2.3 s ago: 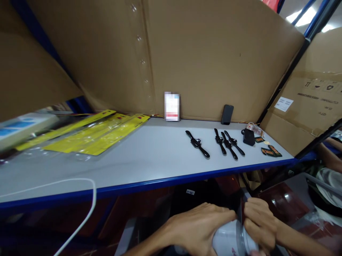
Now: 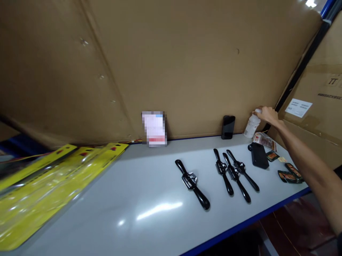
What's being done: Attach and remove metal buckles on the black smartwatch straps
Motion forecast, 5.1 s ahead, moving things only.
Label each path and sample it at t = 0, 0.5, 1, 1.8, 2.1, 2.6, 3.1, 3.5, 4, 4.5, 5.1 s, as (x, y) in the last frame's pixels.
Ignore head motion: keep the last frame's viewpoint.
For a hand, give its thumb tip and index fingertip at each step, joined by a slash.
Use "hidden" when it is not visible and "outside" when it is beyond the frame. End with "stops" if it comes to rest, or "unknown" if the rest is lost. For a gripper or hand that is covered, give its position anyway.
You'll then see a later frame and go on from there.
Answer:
black watch-shaped tool with metal fitting: (190, 182) (190, 182) (190, 182) (195, 181) (198, 182) (197, 188) (195, 175) (194, 168) (193, 164) (195, 163) (192, 165)
right hand: (252, 112)/(257, 110) (258, 114)/(259, 110) (218, 186)/(222, 184) (206, 185)/(204, 179) (209, 184)/(205, 180) (205, 194)/(202, 188) (196, 186)/(202, 186) (192, 179)/(201, 176) (190, 172)/(199, 171) (193, 169)/(199, 169) (193, 171)/(198, 170)

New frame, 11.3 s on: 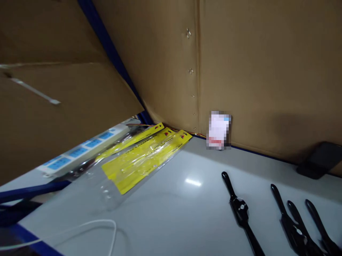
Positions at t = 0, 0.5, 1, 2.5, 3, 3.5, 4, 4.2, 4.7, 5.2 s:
black watch-shaped tool with metal fitting: (240, 211) (240, 211) (240, 211) (243, 203) (244, 202) (244, 202) (244, 202) (244, 204) (243, 202) (244, 201)

